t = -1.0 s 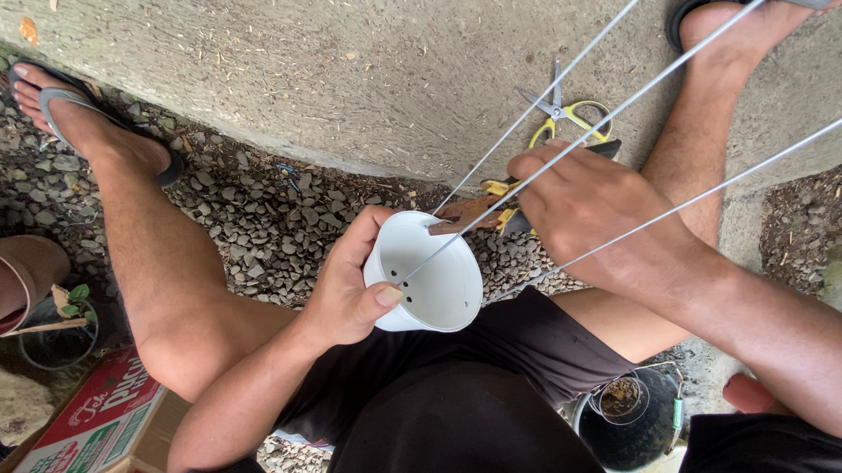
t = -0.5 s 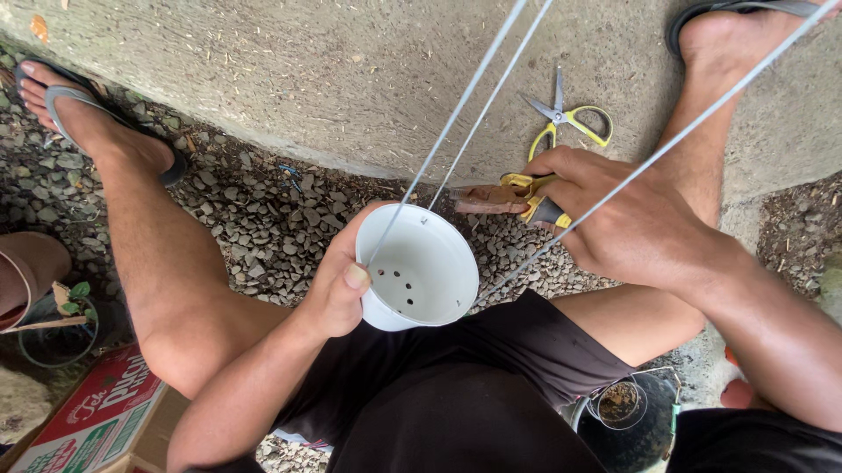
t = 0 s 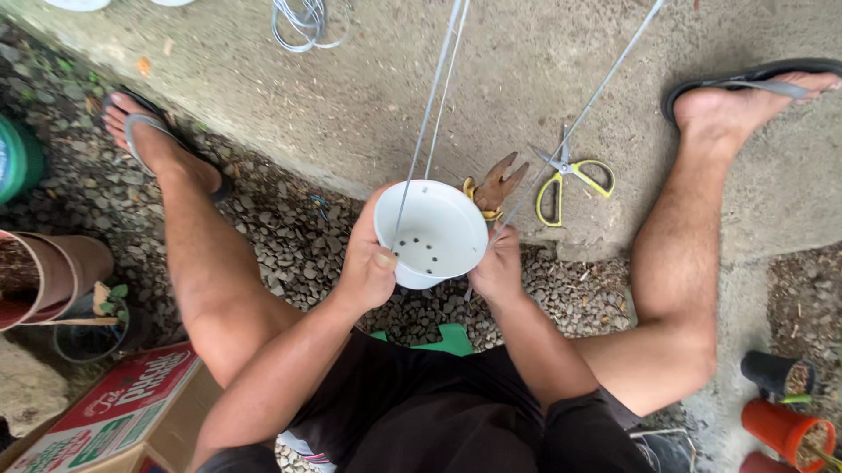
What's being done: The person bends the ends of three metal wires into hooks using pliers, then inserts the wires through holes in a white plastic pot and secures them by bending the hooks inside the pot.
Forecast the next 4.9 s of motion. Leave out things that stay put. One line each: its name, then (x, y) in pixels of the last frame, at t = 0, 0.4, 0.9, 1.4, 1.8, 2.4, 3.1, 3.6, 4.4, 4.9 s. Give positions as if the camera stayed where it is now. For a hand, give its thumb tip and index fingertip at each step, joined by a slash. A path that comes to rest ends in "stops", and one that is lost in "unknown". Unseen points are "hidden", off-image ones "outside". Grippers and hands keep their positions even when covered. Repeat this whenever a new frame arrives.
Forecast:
white plastic pot with three hanger wires: (430, 234) (411, 223) (399, 194) (403, 200) (375, 208) (376, 212) (416, 240) (432, 251) (427, 247) (432, 252)
rusty pliers with yellow and black handles: (488, 197) (485, 203) (463, 215) (471, 249) (462, 254) (514, 147) (520, 156) (446, 123) (490, 162) (498, 182)
left hand: (389, 259)/(413, 189) (350, 245)/(366, 161) (401, 237)/(334, 143) (430, 261)/(354, 134) (417, 255)/(353, 152) (417, 257)/(346, 171) (441, 308)/(397, 197) (455, 312)/(410, 212) (444, 310)/(406, 208) (448, 316)/(412, 214)
right hand: (467, 228)/(452, 218) (453, 250)/(437, 204) (411, 250)/(439, 195) (420, 260)/(453, 214) (422, 266)/(436, 226) (488, 149)/(480, 142) (492, 193)/(483, 184) (412, 184)/(426, 174) (499, 193)/(488, 161) (531, 193)/(526, 160)

